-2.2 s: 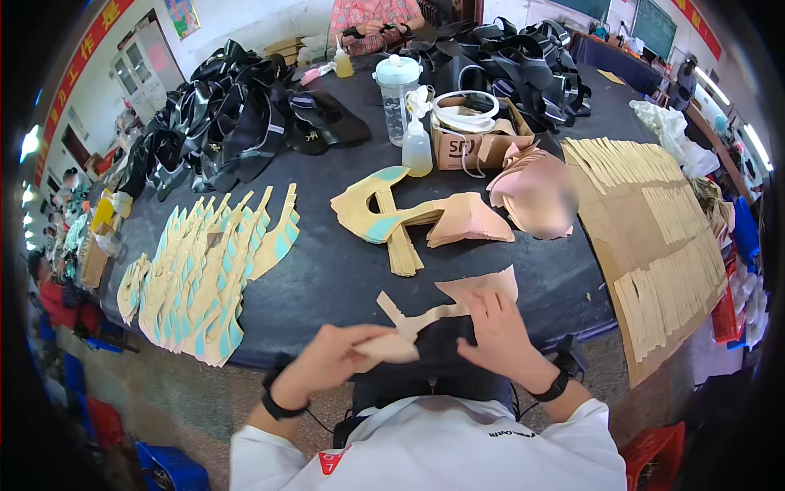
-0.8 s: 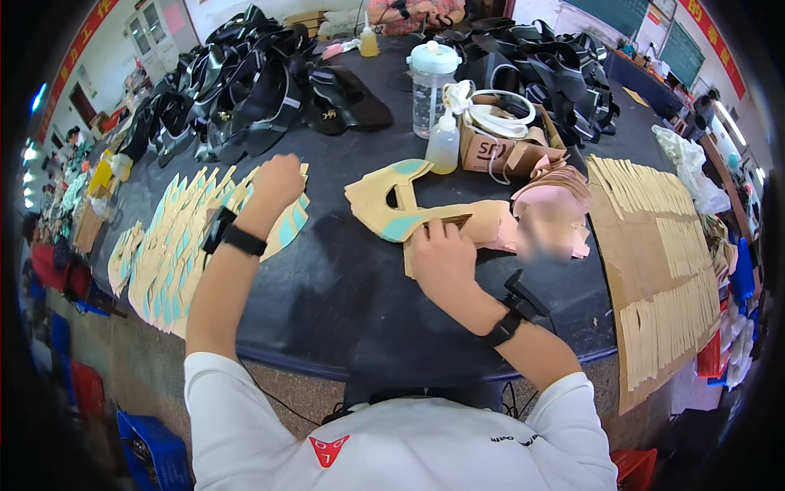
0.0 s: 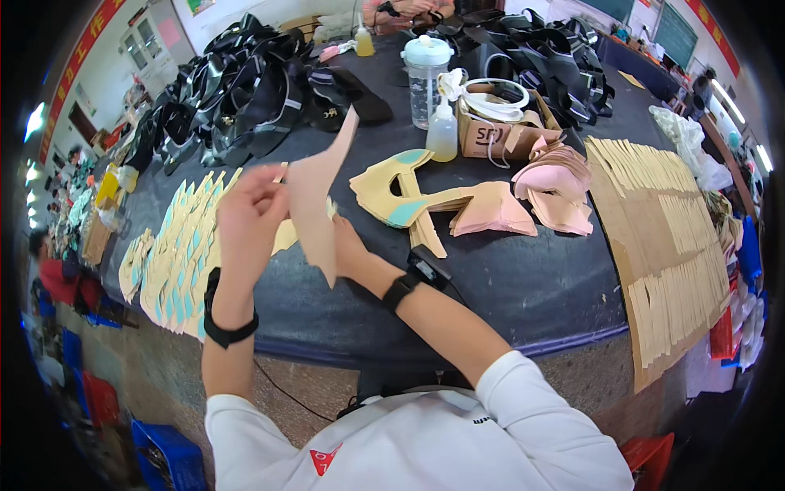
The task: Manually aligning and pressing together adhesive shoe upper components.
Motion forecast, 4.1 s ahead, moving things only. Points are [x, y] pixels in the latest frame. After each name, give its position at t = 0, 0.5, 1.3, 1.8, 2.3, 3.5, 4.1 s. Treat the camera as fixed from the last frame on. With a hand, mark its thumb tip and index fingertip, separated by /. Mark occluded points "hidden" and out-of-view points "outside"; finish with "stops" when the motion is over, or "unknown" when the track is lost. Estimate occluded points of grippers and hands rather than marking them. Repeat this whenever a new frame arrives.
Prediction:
curved beige upper piece with teal marks: [313, 203] [434, 356] [430, 352] [430, 352] [430, 352] [448, 362] [447, 364]
narrow beige strip: hidden hidden hidden [624, 185] [487, 245] [426, 320] [424, 321]
left hand: [288, 193]/[292, 189] [398, 347]/[386, 324] [355, 317]/[349, 301] [358, 325]/[353, 311] [429, 331]/[409, 274] [439, 328]/[436, 325] [438, 328]/[436, 326]
right hand: [300, 251]/[302, 223] [523, 291]/[480, 293] [661, 196]/[662, 192] [622, 178]/[624, 180] [527, 295]/[524, 203] [510, 308]/[508, 291] [484, 348]/[480, 335]

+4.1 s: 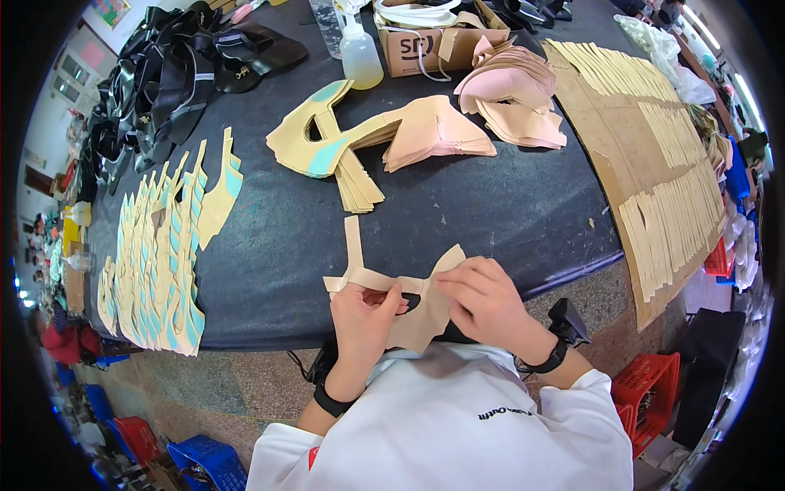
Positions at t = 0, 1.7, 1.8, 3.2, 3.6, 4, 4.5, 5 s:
curved beige upper piece with teal marks: [417, 324] [285, 338] [282, 341] [316, 321] [317, 324] [313, 329] [315, 332] [314, 302]
narrow beige strip: [378, 280] [309, 310] [306, 314] [343, 321] [344, 321] [343, 315] [346, 318] [350, 292]
pinkish beige heel piece: hidden [515, 119] [510, 117] [449, 233] [448, 233] [431, 239] [408, 242] [398, 238]
left hand: [397, 285]/[395, 282] [312, 275]/[318, 259] [316, 272]/[322, 254] [385, 274]/[382, 277] [385, 272]/[381, 278] [386, 272]/[381, 278] [388, 271]/[379, 276] [338, 357]/[367, 355]
right hand: [455, 301]/[447, 287] [530, 136]/[531, 129] [528, 136]/[529, 130] [429, 278]/[438, 270] [429, 277]/[438, 268] [428, 278]/[426, 267] [433, 297]/[406, 286] [434, 294]/[406, 278]

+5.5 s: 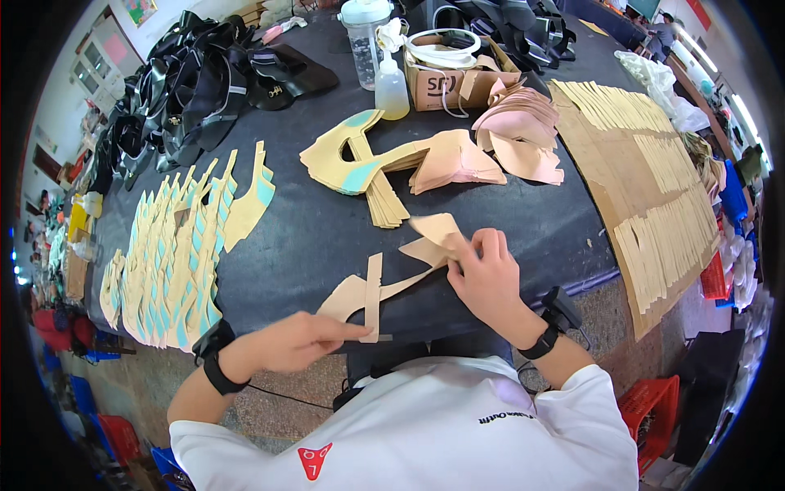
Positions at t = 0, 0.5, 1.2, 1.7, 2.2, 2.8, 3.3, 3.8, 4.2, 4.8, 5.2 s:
curved beige upper piece with teal marks: [343, 301] [313, 192] [332, 167] [338, 168] [325, 157] stops
narrow beige strip: [373, 296] [365, 180] [375, 176] stops
pinkish beige heel piece: [435, 238] [473, 207] [454, 153] [462, 153] [455, 157] stops
curved beige upper piece with teal marks: [250, 204] [250, 204] [250, 204] [250, 204] [255, 199] [311, 226] [406, 317] stops
narrow beige strip: hidden hidden hidden hidden hidden hidden hidden hidden [587, 110] [502, 185] [365, 256]
left hand: [333, 344]/[366, 329] [346, 142]/[367, 155] [346, 140]/[338, 125] [338, 141]/[341, 131] [265, 190]/[255, 187] [272, 185]/[288, 176] [332, 320]/[304, 296] [313, 310]/[302, 291] [318, 311]/[307, 292] [406, 306]/[369, 230] [428, 289]/[430, 284]
right hand: [455, 265]/[455, 241] [471, 231]/[467, 220] [442, 127]/[448, 130] [471, 128]/[483, 137] [488, 129]/[497, 125] [367, 191]/[338, 202] [515, 317]/[515, 292] [615, 104]/[616, 103] [593, 115]/[593, 115] [512, 168]/[494, 110] [341, 236]/[328, 209]

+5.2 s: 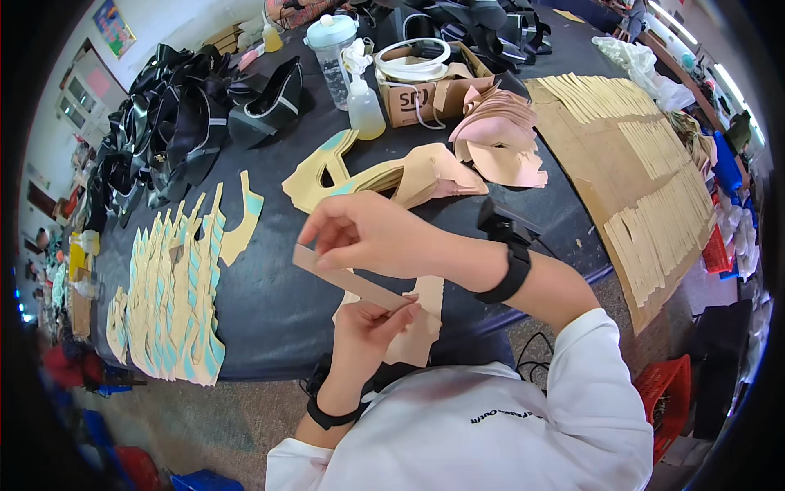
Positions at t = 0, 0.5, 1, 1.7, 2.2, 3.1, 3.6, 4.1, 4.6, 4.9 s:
curved beige upper piece with teal marks: [408, 338] [408, 338] [409, 338] [408, 340] [409, 340] [332, 366] [331, 364] [350, 358] [356, 359] [358, 360]
narrow beige strip: [352, 281] [349, 301] [369, 298] [364, 295] [367, 296] [350, 320] [353, 326] [388, 338] stops
pinkish beige heel piece: hidden hidden hidden hidden [508, 167] [544, 141] [514, 221] [465, 254] stops
left hand: [415, 308]/[417, 303] [385, 299]/[384, 301] [392, 296]/[389, 299] [393, 295]/[390, 300] [397, 356]/[387, 336] [305, 353]/[315, 337] [341, 287]/[332, 274] [412, 285]/[407, 288] [420, 288]/[414, 292] [421, 287]/[414, 293]
right hand: [324, 269]/[309, 243] [379, 302]/[373, 281] [438, 298]/[434, 295] [430, 317]/[411, 302] [435, 298]/[429, 292] [590, 116]/[584, 113] [504, 258]/[500, 228] [453, 300]/[448, 282] [456, 308]/[448, 286] [455, 309]/[446, 286]

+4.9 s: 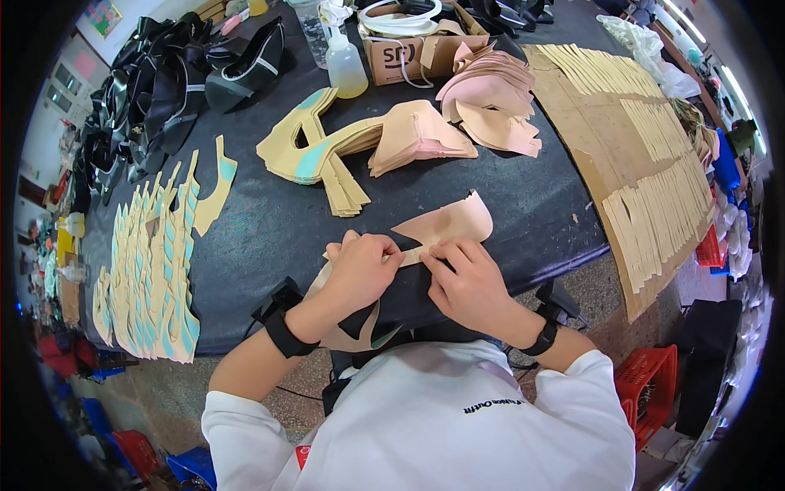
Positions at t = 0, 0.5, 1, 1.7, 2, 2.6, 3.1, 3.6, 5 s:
curved beige upper piece with teal marks: [331, 336] [336, 340] [323, 299] [270, 145] stops
narrow beige strip: [370, 317] [366, 326] [355, 261] [321, 155] [331, 162] [327, 169] stops
pinkish beige heel piece: [451, 222] [449, 224] [444, 219] [408, 129] stops
curved beige upper piece with teal marks: [216, 194] [216, 194] [216, 194] [216, 194] [216, 194] [223, 175] [231, 198] [367, 322] [367, 322]
left hand: [401, 257]/[394, 263] [400, 267]/[388, 253] [354, 348]/[386, 336] [295, 111]/[300, 116] [300, 116]/[289, 107] [235, 183]/[228, 182] [215, 148]/[229, 139] [291, 316]/[259, 297] [398, 284]/[393, 271]
right hand: [438, 282]/[427, 256] [441, 290]/[423, 266] [460, 246]/[447, 232] [406, 99]/[404, 105] [423, 92]/[418, 90] [346, 183]/[360, 180] [340, 154]/[307, 157] [580, 216]/[588, 209] [328, 220]/[310, 207]

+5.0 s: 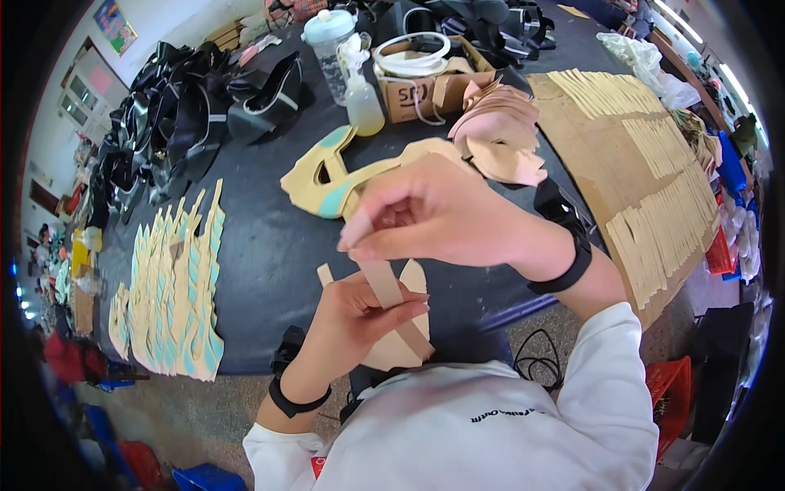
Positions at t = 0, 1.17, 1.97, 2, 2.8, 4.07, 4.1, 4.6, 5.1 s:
curved beige upper piece with teal marks: [395, 346] [397, 344] [396, 347] [396, 348] [322, 370] [352, 363] stops
narrow beige strip: [385, 285] [363, 310] [338, 318] [338, 317] [334, 327] [394, 341] stops
pinkish beige heel piece: hidden [505, 166] [505, 166] [505, 166] [502, 158] [446, 246] stops
left hand: [417, 312]/[412, 301] [372, 302]/[373, 306] [371, 360]/[361, 332] [375, 361]/[371, 334] [307, 341]/[314, 327] [409, 283]/[404, 283] stops
right hand: [359, 259]/[343, 248] [415, 303]/[409, 298] [419, 312]/[410, 303] [422, 297]/[409, 288] [514, 181]/[516, 178] [447, 275]/[452, 271] [446, 275]/[451, 270] [445, 276]/[450, 272] [431, 280]/[448, 264]

